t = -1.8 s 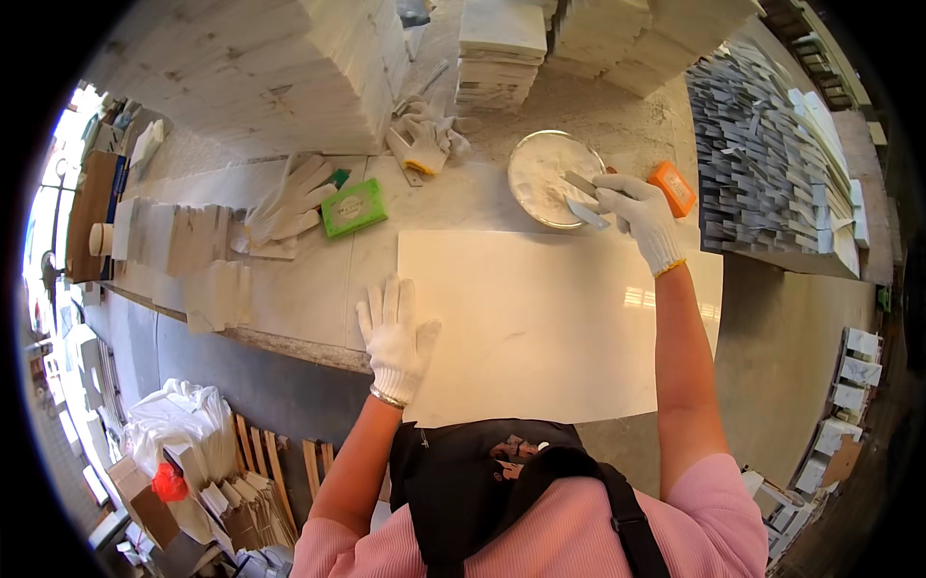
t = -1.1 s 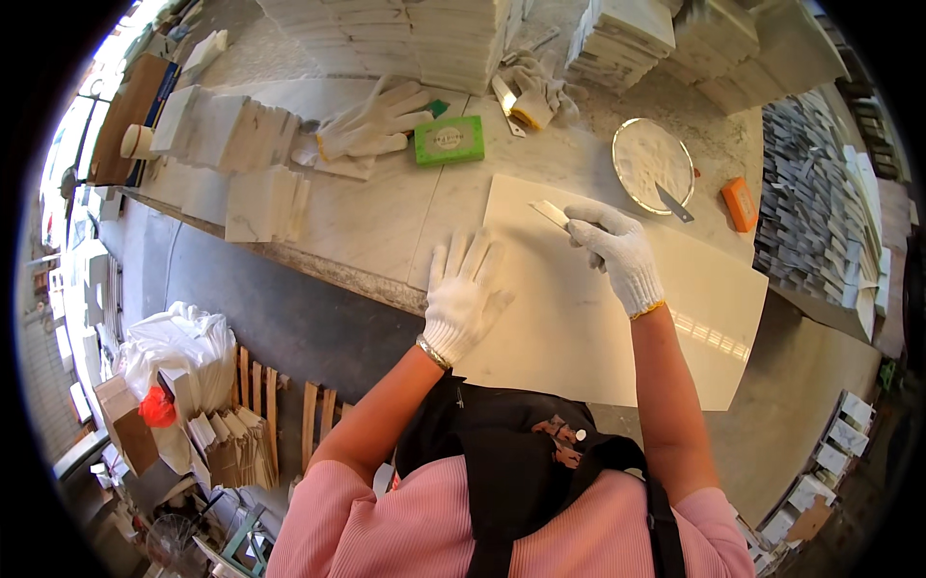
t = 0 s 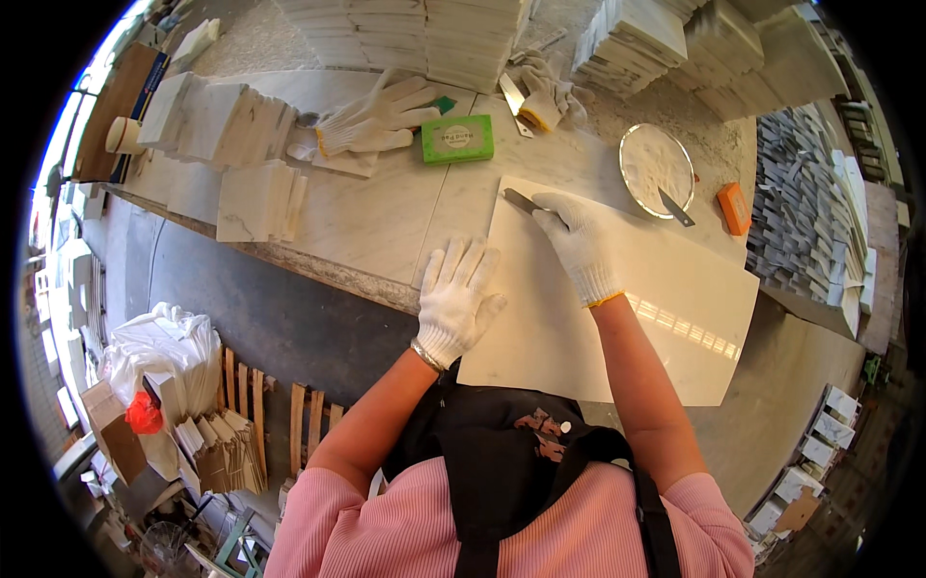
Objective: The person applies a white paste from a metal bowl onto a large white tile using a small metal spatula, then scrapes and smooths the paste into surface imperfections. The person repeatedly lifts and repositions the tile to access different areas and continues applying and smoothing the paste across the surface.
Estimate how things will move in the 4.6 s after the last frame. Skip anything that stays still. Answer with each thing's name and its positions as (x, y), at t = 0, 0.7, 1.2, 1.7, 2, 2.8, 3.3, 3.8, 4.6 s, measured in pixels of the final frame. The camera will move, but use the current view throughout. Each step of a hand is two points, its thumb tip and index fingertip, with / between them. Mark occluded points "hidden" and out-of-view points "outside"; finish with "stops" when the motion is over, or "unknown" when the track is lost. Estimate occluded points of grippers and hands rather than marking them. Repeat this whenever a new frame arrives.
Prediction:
small flat metal spatula: (525, 204) (521, 208) (517, 217) (518, 215) (481, 264) (485, 282) stops
small translucent glue bottle: hidden hidden hidden hidden (717, 162) (686, 182) (695, 223) (556, 219) (545, 214)
left hand: (500, 301)/(491, 252) (500, 299)/(491, 251) (501, 299)/(492, 251) (494, 294)/(486, 251) (484, 268)/(497, 268) (495, 273)/(502, 284) (497, 268)/(509, 278) (481, 266)/(500, 273) (484, 268)/(504, 274)
right hand: (541, 215)/(540, 200) (530, 230)/(529, 201) (527, 239)/(530, 221) (531, 244)/(531, 211) (488, 293)/(490, 249) (679, 177)/(688, 166) (693, 232)/(695, 208) (558, 234)/(557, 211) (548, 225)/(549, 206)

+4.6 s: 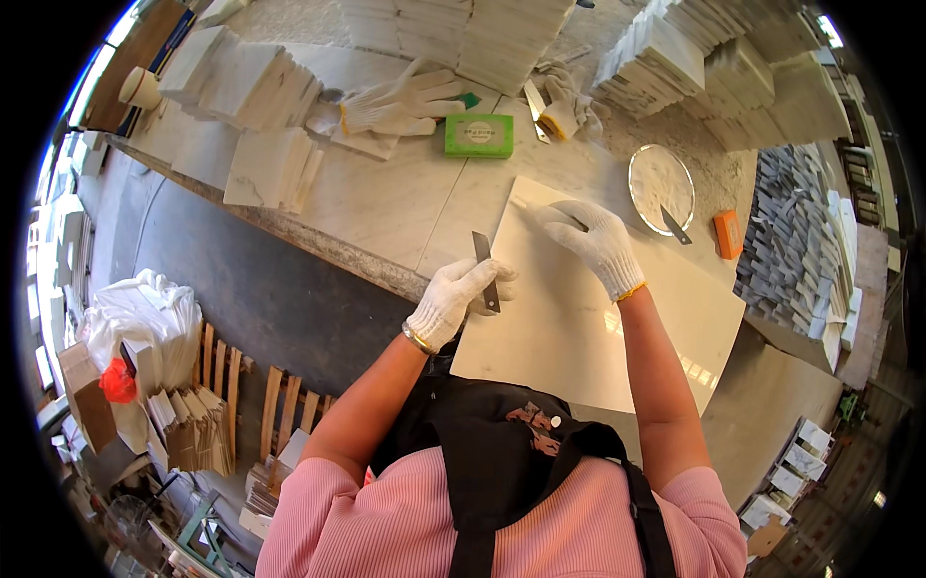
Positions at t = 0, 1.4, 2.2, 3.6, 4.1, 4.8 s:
small flat metal spatula: (486, 272) (485, 273) (468, 271) (591, 267) (586, 262) (558, 257)
green plastic box: (479, 134) (479, 134) (479, 134) (479, 134) (484, 114) (483, 115)
small translucent glue bottle: (553, 217) (565, 214) (696, 204) hidden hidden hidden
left hand: (488, 262)/(506, 271) (487, 265)/(504, 275) (474, 264)/(486, 272) (494, 233)/(480, 195) (520, 192)/(501, 149) (505, 221)/(510, 196)
right hand: (554, 228)/(556, 211) (567, 226)/(563, 207) (690, 197)/(695, 203) (598, 288)/(589, 286) (594, 280)/(591, 277) (573, 273)/(580, 270)

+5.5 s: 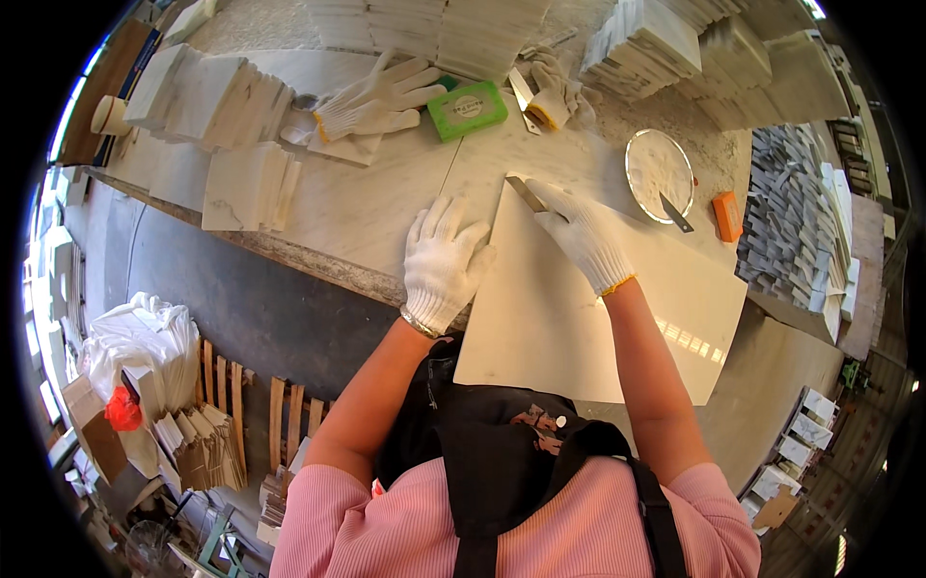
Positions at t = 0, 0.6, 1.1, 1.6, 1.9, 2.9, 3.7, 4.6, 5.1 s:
small flat metal spatula: (528, 197) (523, 197) (528, 205) (525, 193) (518, 199) (521, 180) (521, 171) stops
right hand: (544, 218)/(535, 188) (538, 218)/(525, 188) (543, 227)/(534, 198) (541, 210)/(531, 185) (532, 216)/(522, 190) (543, 188)/(536, 169) (545, 176)/(537, 160) (539, 169)/(524, 165) (530, 153)/(529, 155)

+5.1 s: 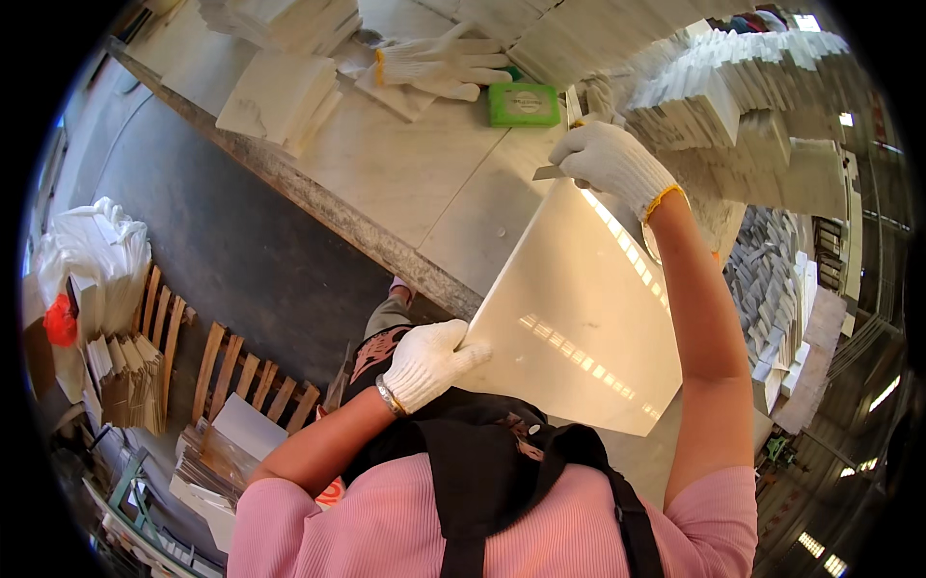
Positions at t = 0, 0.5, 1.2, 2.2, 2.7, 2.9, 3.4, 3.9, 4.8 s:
large white marble tile: (576, 315) (580, 317) (575, 310) (591, 317) (594, 326) stops
small flat metal spatula: (553, 172) (543, 193) (556, 169) (524, 284) (636, 318) (630, 316) (622, 317) (631, 311) (661, 179)
left hand: (488, 348)/(458, 351) (493, 351)/(463, 352) (492, 350)/(457, 353) (458, 335)/(427, 331) (571, 323)/(594, 277) (582, 277)/(602, 227) (537, 237)/(560, 185) (569, 311)/(600, 268) (409, 286)/(405, 244)
right hand: (569, 164)/(564, 166) (562, 190)/(559, 193) (588, 181)/(576, 171) (533, 298)/(524, 299) (628, 332)/(617, 326) (623, 330)/(613, 327) (620, 328)/(609, 324) (627, 322)/(618, 316) (668, 202)/(670, 185)

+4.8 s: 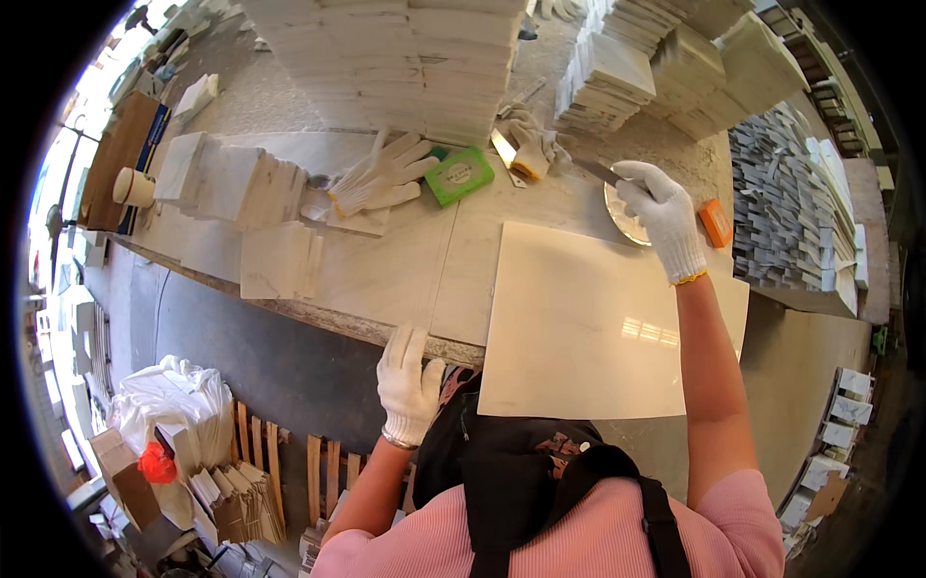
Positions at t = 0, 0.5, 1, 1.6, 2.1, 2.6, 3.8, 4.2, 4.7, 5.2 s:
large white marble tile: (615, 325) (615, 325) (615, 325) (639, 331) (635, 323) (639, 327) (608, 348) (606, 352) (587, 336) (606, 359)
small flat metal spatula: (602, 173) (455, 167) stops
left hand: (438, 361)/(419, 332) (429, 373)/(421, 351) (427, 370)/(430, 356) (458, 362)/(460, 365) (445, 345)/(441, 344) (439, 337)/(441, 335) (420, 373)/(423, 369) (432, 391)/(433, 382) (414, 395)/(411, 386) (421, 366)/(431, 357)
right hand: (622, 189)/(618, 171) (476, 167)/(472, 157) (468, 234)/(478, 203) (733, 364)/(744, 366) (596, 404)/(614, 369) (729, 365)/(727, 355) (699, 397)/(693, 391) stops

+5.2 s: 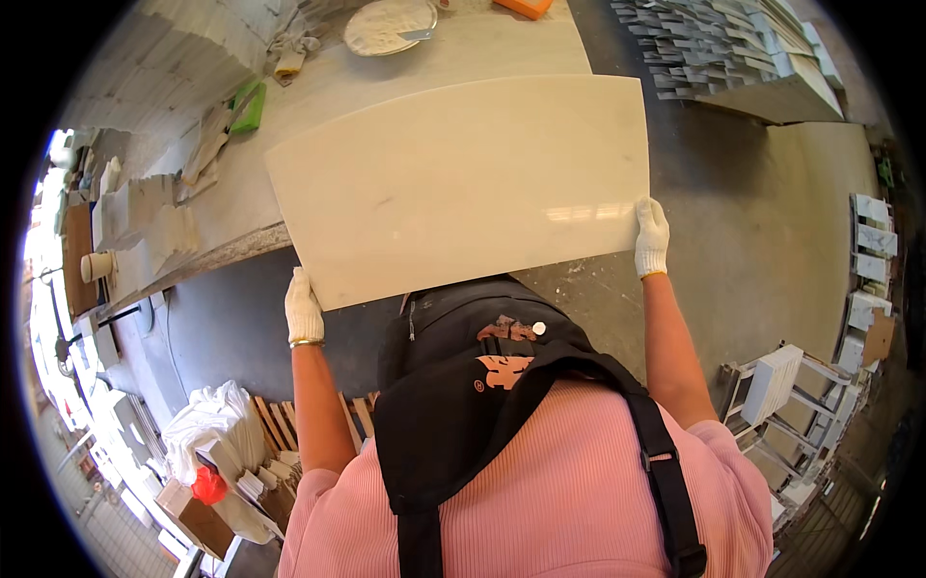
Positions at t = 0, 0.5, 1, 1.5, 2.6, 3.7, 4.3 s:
large white marble tile: (463, 185) (463, 182) (458, 184) (465, 181) (457, 184) (463, 189) (452, 160)
left hand: (296, 267)/(313, 259) (302, 263)/(314, 257) (308, 260)/(322, 256) (307, 262)/(320, 257) (310, 262)/(323, 260) (304, 261)/(321, 261) (294, 232)/(316, 237)
right hand: (644, 199)/(636, 199) (645, 199)/(637, 198) (614, 181)/(638, 152) (385, 251)/(367, 204) (430, 222)/(418, 189) (652, 189)/(649, 192) (643, 164)/(654, 158)

